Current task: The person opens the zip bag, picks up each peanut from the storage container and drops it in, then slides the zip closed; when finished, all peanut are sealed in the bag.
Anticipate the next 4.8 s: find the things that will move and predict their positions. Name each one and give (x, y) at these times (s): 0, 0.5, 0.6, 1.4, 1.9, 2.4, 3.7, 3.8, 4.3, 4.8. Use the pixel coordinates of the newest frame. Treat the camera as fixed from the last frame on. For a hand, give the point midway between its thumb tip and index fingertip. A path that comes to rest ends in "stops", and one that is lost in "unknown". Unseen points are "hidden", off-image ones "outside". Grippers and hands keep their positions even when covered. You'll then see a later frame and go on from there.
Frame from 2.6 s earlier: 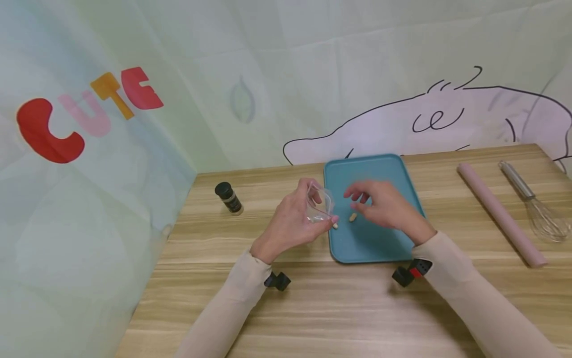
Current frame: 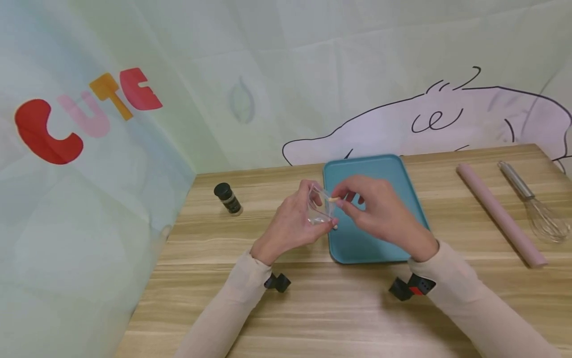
small beige peanut: (335, 228) (335, 228) (335, 228) (335, 228) (334, 223) (339, 214) (326, 205) (324, 205) hidden hidden
left hand: (317, 206) (317, 206) (317, 206) (307, 198) (308, 198) (309, 199) (313, 204) (313, 204) (310, 202) (309, 200)
right hand: (324, 201) (322, 203) (322, 203) (326, 212) (322, 220) (328, 214) (319, 204) (318, 204) (319, 203) (324, 202)

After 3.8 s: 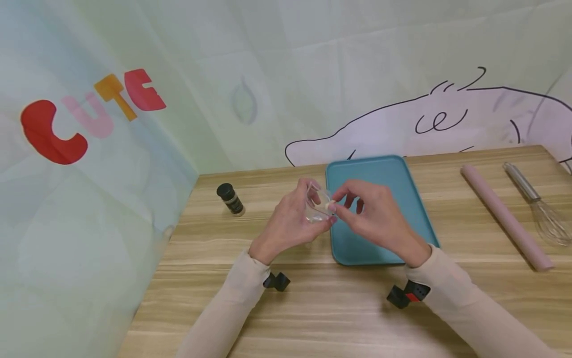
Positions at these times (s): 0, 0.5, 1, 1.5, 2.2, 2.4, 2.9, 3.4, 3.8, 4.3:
small beige peanut: (333, 207) (333, 207) (333, 207) (333, 207) (333, 206) (339, 195) (347, 180) (335, 191) (326, 200) hidden
right hand: (321, 205) (322, 204) (326, 203) (323, 202) (324, 203) (328, 194) (336, 177) (325, 192) (318, 197) (321, 196)

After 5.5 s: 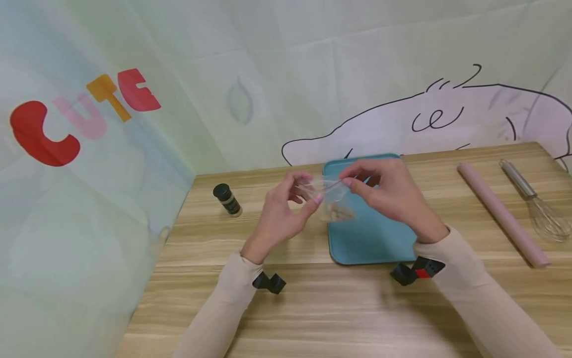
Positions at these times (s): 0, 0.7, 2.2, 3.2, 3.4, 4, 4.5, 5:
clear plastic zip bag: (329, 201) (335, 199) (328, 210) (320, 216) (321, 216) (321, 220) (336, 212) (339, 209)
left hand: (306, 189) (303, 190) (309, 196) (310, 200) (312, 199) (314, 204) (305, 198) (301, 197)
right hand: (331, 181) (337, 174) (333, 191) (321, 200) (320, 199) (323, 202) (340, 189) (345, 186)

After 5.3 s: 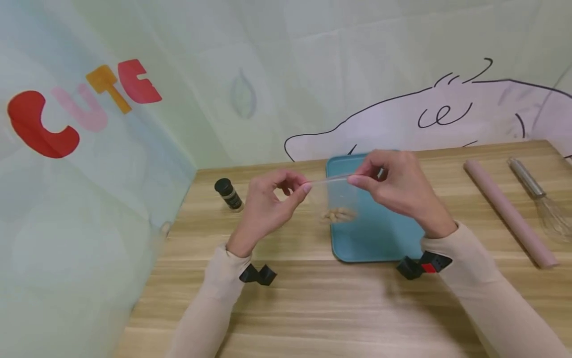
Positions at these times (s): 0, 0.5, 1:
clear plastic zip bag: (332, 202) (302, 216) (308, 214)
left hand: (298, 188) (270, 201) (278, 191)
right hand: (343, 182) (316, 202) (310, 187)

